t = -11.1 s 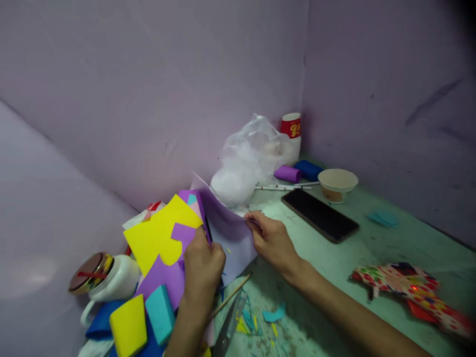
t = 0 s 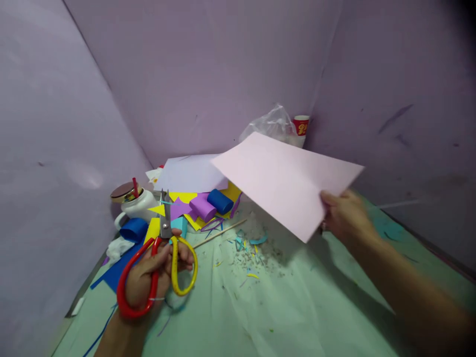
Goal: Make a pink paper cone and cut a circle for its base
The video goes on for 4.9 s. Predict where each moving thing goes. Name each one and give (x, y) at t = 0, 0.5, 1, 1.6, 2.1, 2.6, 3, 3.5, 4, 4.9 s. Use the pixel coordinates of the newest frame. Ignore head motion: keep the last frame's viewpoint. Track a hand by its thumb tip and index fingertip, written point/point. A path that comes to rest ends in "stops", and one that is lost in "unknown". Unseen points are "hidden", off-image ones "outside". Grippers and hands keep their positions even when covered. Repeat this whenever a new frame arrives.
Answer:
pink paper sheet: (286, 181) (250, 177) stops
red and yellow handled scissors: (162, 253) (152, 249) (154, 243) (156, 235) (168, 231) (173, 228) (156, 232) (149, 234) (211, 265) (227, 278)
thin turquoise paper strip: hidden (144, 204) (149, 200) (155, 194) (166, 185) (172, 181) (157, 181) (150, 184) (220, 227) (285, 277)
left hand: (174, 241)/(180, 230) (175, 261)/(182, 237) unknown
right hand: (332, 193)/(326, 186) (276, 181)/(289, 164) (231, 321)/(222, 277) outside/(197, 332) (227, 308)/(218, 275) (209, 297)/(210, 262) (170, 312)/(187, 269) unknown

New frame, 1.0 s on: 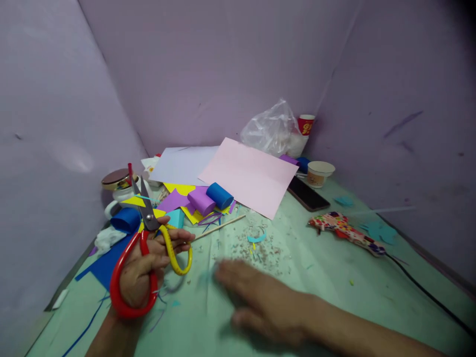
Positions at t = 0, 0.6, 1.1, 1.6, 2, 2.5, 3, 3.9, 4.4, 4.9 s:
red and yellow handled scissors: (149, 236) (152, 227) (165, 223) (170, 220) (153, 223) (145, 225) (206, 261) (221, 275) (199, 263) (181, 254)
thin turquoise paper strip: (146, 188) (154, 181) (167, 172) (176, 167) (158, 167) (150, 169) (219, 223) (287, 277) hidden hidden
right hand: (228, 321)/(219, 275) outside/(191, 331) (224, 307)/(215, 272) (206, 295)/(207, 258) (163, 309)/(182, 264) unknown

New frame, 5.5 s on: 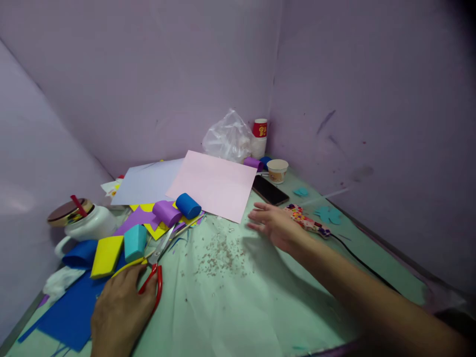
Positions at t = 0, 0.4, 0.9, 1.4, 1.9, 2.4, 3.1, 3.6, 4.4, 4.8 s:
pink paper sheet: (213, 184) (234, 174) (275, 154) (235, 297) (252, 281) (252, 304) (246, 313) (241, 291) (239, 290) (239, 284)
left hand: (153, 273)/(146, 269) (152, 279)/(150, 270) (150, 278)/(150, 270) (161, 328)/(165, 294) outside/(255, 331) outside outside outside (202, 338)/(197, 316) (204, 332)/(206, 317)

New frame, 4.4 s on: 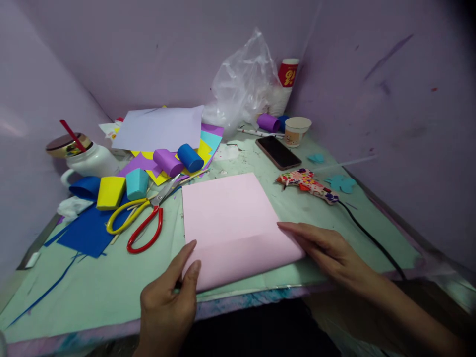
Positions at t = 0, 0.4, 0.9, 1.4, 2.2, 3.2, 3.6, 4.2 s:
pink paper sheet: (234, 230) (235, 228) (228, 225) (222, 229) (221, 220) (222, 211) (220, 208) (211, 201)
left hand: (196, 262)/(193, 247) (198, 258)/(201, 249) (176, 255)/(189, 242) (176, 274)/(194, 254) (189, 287)/(204, 280) (196, 280)/(206, 267) (186, 264)/(199, 268) (180, 252)/(196, 256)
right hand: (300, 239)/(277, 230) (312, 254)/(274, 231) (221, 278)/(204, 257) (220, 290)/(198, 261) (216, 280)/(211, 291) (205, 276)/(207, 264) (209, 270)/(203, 266) (197, 251)/(189, 248)

